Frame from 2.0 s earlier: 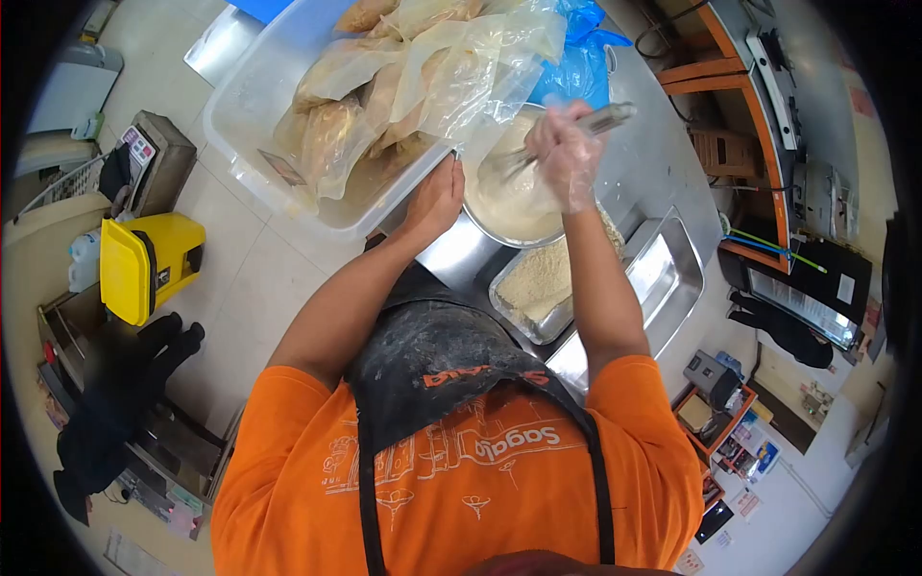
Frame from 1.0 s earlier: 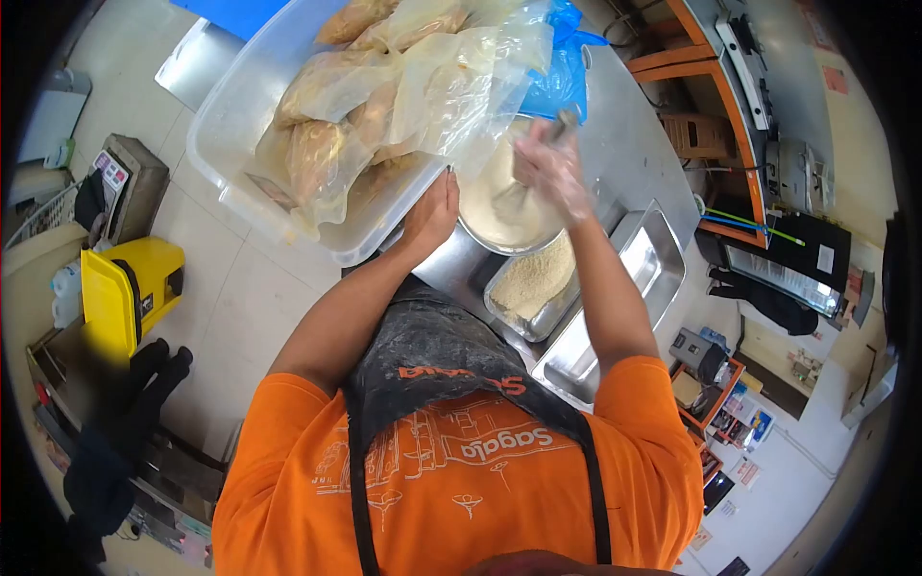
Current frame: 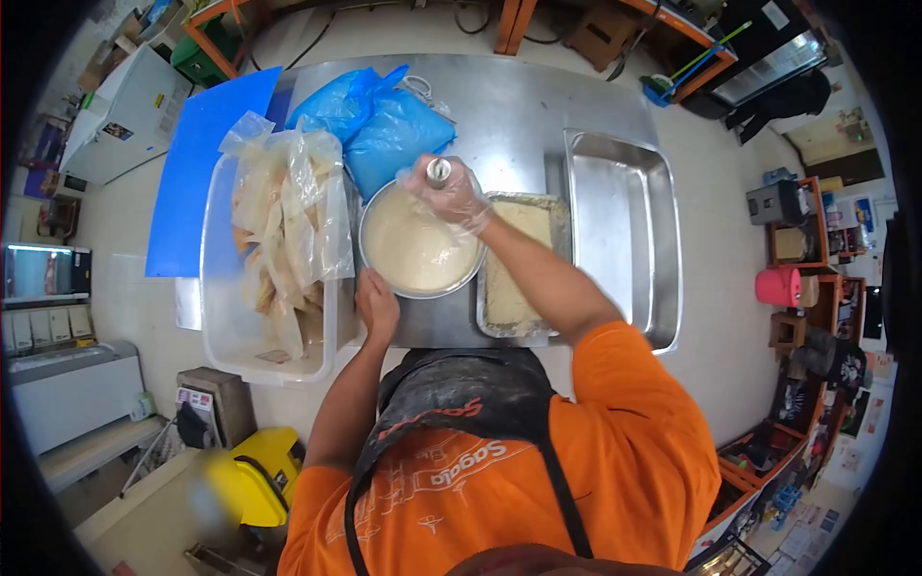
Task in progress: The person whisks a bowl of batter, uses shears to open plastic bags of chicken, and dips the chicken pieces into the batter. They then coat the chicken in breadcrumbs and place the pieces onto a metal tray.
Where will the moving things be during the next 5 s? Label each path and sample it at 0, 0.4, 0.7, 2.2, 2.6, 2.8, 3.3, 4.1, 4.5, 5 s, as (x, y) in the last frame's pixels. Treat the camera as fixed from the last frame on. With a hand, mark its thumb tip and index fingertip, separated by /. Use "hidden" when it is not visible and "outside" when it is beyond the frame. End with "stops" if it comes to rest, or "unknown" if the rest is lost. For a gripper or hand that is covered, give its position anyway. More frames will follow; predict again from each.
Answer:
metal balloon whisk: (434, 187) (410, 195) (417, 218) (416, 228) (389, 216) (432, 212) (457, 233) (418, 227) (400, 214) (431, 203)
left hand: (371, 270)/(375, 274) (372, 269)/(372, 270) (371, 269)/(368, 269) (369, 270)/(375, 277) (370, 269)/(375, 276) (373, 284)/(374, 290) (381, 294)/(384, 300) (400, 290)/(405, 296) (401, 287)/(411, 278) (400, 289)/(409, 280)
right hand: (404, 184)/(422, 189) (389, 158)/(391, 162) (396, 232)/(405, 220) (405, 191)/(437, 189) (367, 186)/(391, 184) (414, 171)/(444, 173) (436, 213)/(459, 216) (407, 205)/(437, 208) (388, 220)/(411, 211) (428, 144)/(442, 158)

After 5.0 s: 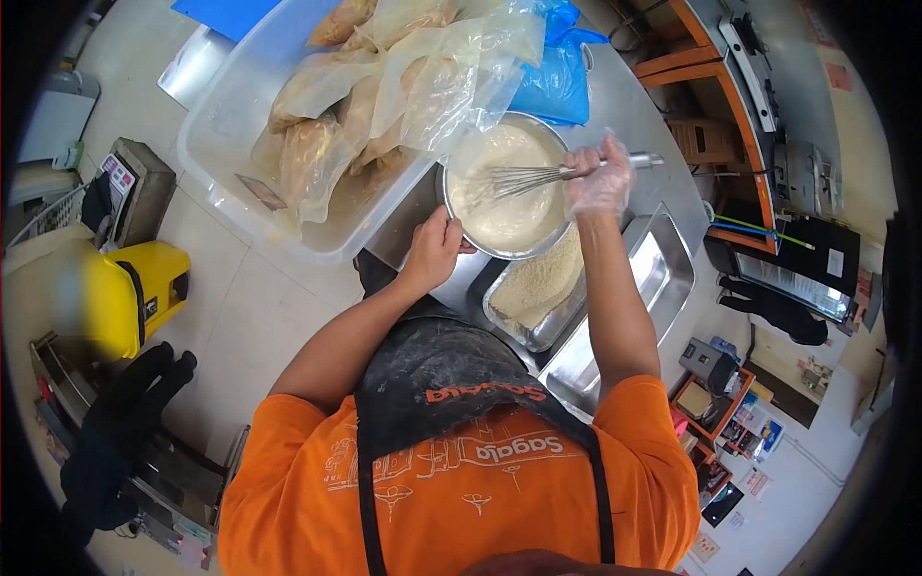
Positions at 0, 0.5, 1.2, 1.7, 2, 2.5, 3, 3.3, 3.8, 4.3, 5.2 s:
metal balloon whisk: (562, 173) (537, 173) (543, 181) (617, 182) (685, 224) (563, 167) (556, 105) (566, 121) (608, 160) (589, 136) (572, 125)
left hand: (458, 218)/(467, 215) (454, 216)/(466, 209) (456, 215)/(466, 210) (457, 215)/(466, 210) (455, 215)/(464, 210) (458, 219)/(467, 214) (456, 220)/(464, 217) (456, 219)/(462, 216) (451, 215)/(456, 207) (452, 215)/(454, 211) (444, 221)/(439, 225)
right hand: (610, 130)/(610, 152) (503, 146)/(523, 158) (517, 141)/(540, 150) (654, 147)/(659, 169) (743, 208)/(738, 228) (574, 136)/(593, 157) (581, 51)/(581, 54) (606, 58)/(609, 67) (630, 102)/(641, 133) (574, 89)/(594, 109) (600, 76)/(601, 75)

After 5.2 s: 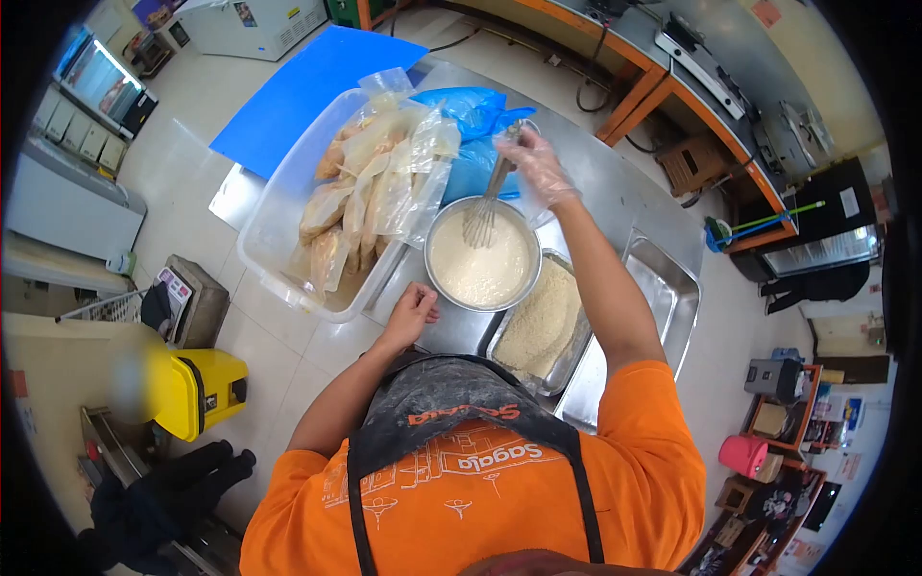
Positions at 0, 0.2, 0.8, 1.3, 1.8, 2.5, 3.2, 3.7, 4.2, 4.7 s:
metal balloon whisk: (493, 189) (512, 209) (510, 261) (492, 271) (498, 244) (519, 235) (495, 213) (505, 198) (492, 222) (488, 202)
left hand: (433, 291)/(432, 296) (439, 291)/(437, 295) (436, 283)/(434, 285) (437, 280)/(435, 283) (474, 263)/(461, 236) (513, 215)/(497, 170) (459, 183)/(446, 123) (470, 141)/(457, 108) (458, 172)/(456, 149) (456, 170)/(437, 123)
right hand: (496, 145)/(502, 143) (509, 160)/(519, 176) (510, 238)/(535, 257) (488, 246)/(506, 261) (513, 207)/(508, 210) (541, 213)/(504, 193) (519, 162)/(479, 133) (530, 147)/(499, 127) (523, 178)/(499, 169) (515, 145)/(483, 122)

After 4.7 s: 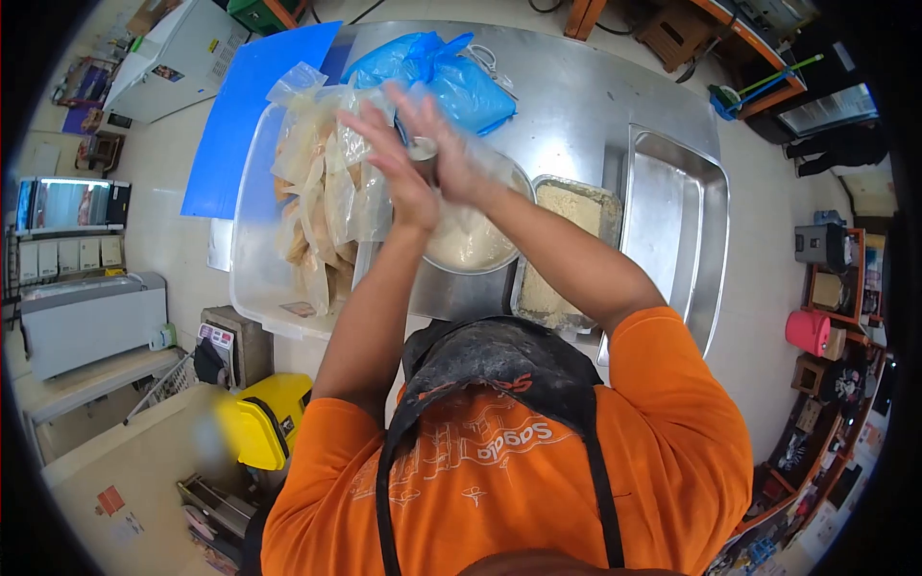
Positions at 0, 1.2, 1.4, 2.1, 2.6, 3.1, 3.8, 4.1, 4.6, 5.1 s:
metal balloon whisk: (431, 171) (454, 200) (447, 198) (486, 190) (438, 205) (460, 204) (484, 189) (461, 205) (467, 202) (489, 195)
left hand: (366, 162)/(340, 112) (388, 176)/(384, 138) (371, 189)/(359, 145) (408, 266)/(416, 276) (413, 236)/(418, 242) (415, 237)/(423, 245) (407, 240)/(410, 246) (416, 237)/(424, 246) stops
right hand: (432, 96)/(394, 82) (455, 121)/(425, 131) (447, 115)/(404, 124) (475, 141)/(498, 160) (419, 194)/(445, 197) (441, 145)/(457, 159) (470, 154)/(474, 149) (445, 170)/(464, 165) (455, 166)/(465, 163) (470, 158)/(478, 154)

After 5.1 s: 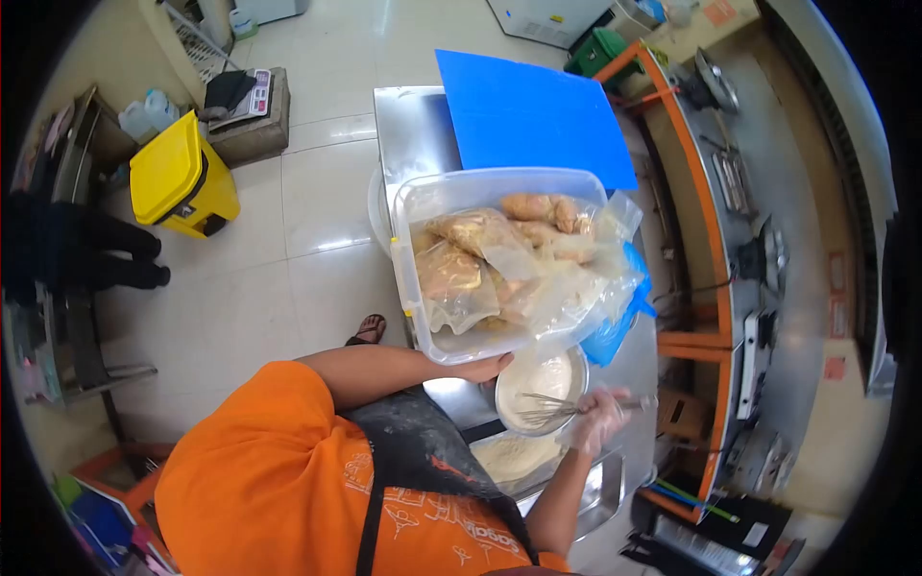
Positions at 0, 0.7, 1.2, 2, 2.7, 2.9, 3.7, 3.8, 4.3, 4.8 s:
metal balloon whisk: (579, 409) (571, 403) (580, 411) (570, 399) (571, 382) (582, 359) (578, 394) (566, 381) (582, 402) (605, 365)
left hand: (517, 364)/(512, 363) (507, 368)/(509, 365) (511, 360)/(504, 366) (515, 348)/(507, 348) (514, 360)/(501, 369) (513, 357)/(499, 369) (510, 355)/(502, 364) (512, 355)/(504, 364) (511, 354)/(504, 360) (473, 368)/(463, 376)
right hand: (601, 386)/(607, 391) (594, 393)/(601, 399) (601, 406)/(608, 414) (594, 389)/(603, 391) (603, 349)/(611, 363) (614, 342)/(617, 356) (600, 376)/(610, 384) (587, 364)/(596, 370) (624, 392)/(624, 405) (651, 350)/(649, 361)

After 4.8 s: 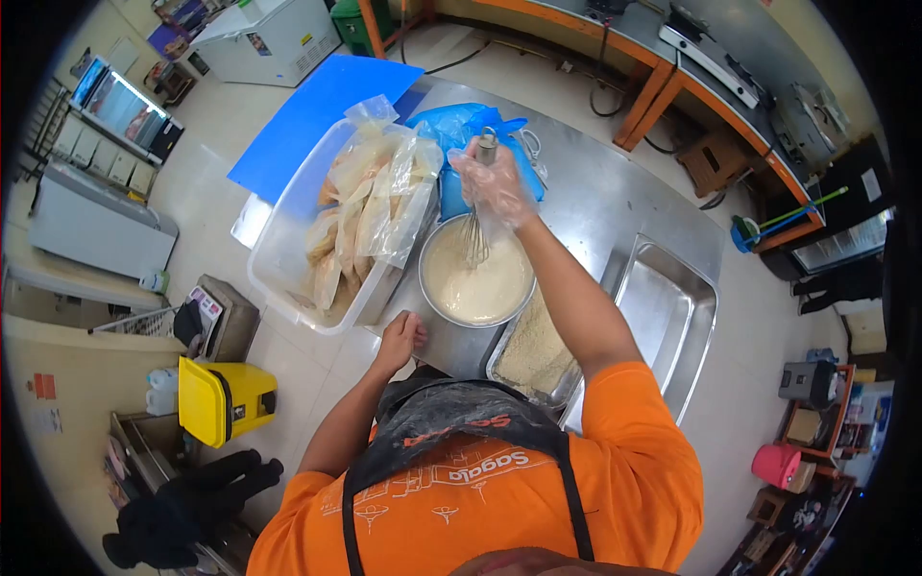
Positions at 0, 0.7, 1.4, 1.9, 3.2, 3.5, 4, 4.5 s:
metal kitchen shears: (532, 150) (533, 151) (570, 201) (564, 227) (568, 232) (607, 219) (652, 385) (392, 343)
left hand: (413, 314)/(420, 325) (366, 457)/(374, 464) (336, 440)/(348, 447) (286, 395)/(291, 405) (330, 392)/(335, 396) (270, 338)/(276, 340) (274, 246)/(271, 238) (321, 231)/(317, 226)
right hand: (452, 159)/(472, 165) (546, 152)/(543, 149) (578, 189)/(579, 190) (587, 206)/(587, 207) (573, 240)/(578, 237) (607, 218)/(608, 198) (647, 378)/(655, 376) (384, 329)/(392, 328)

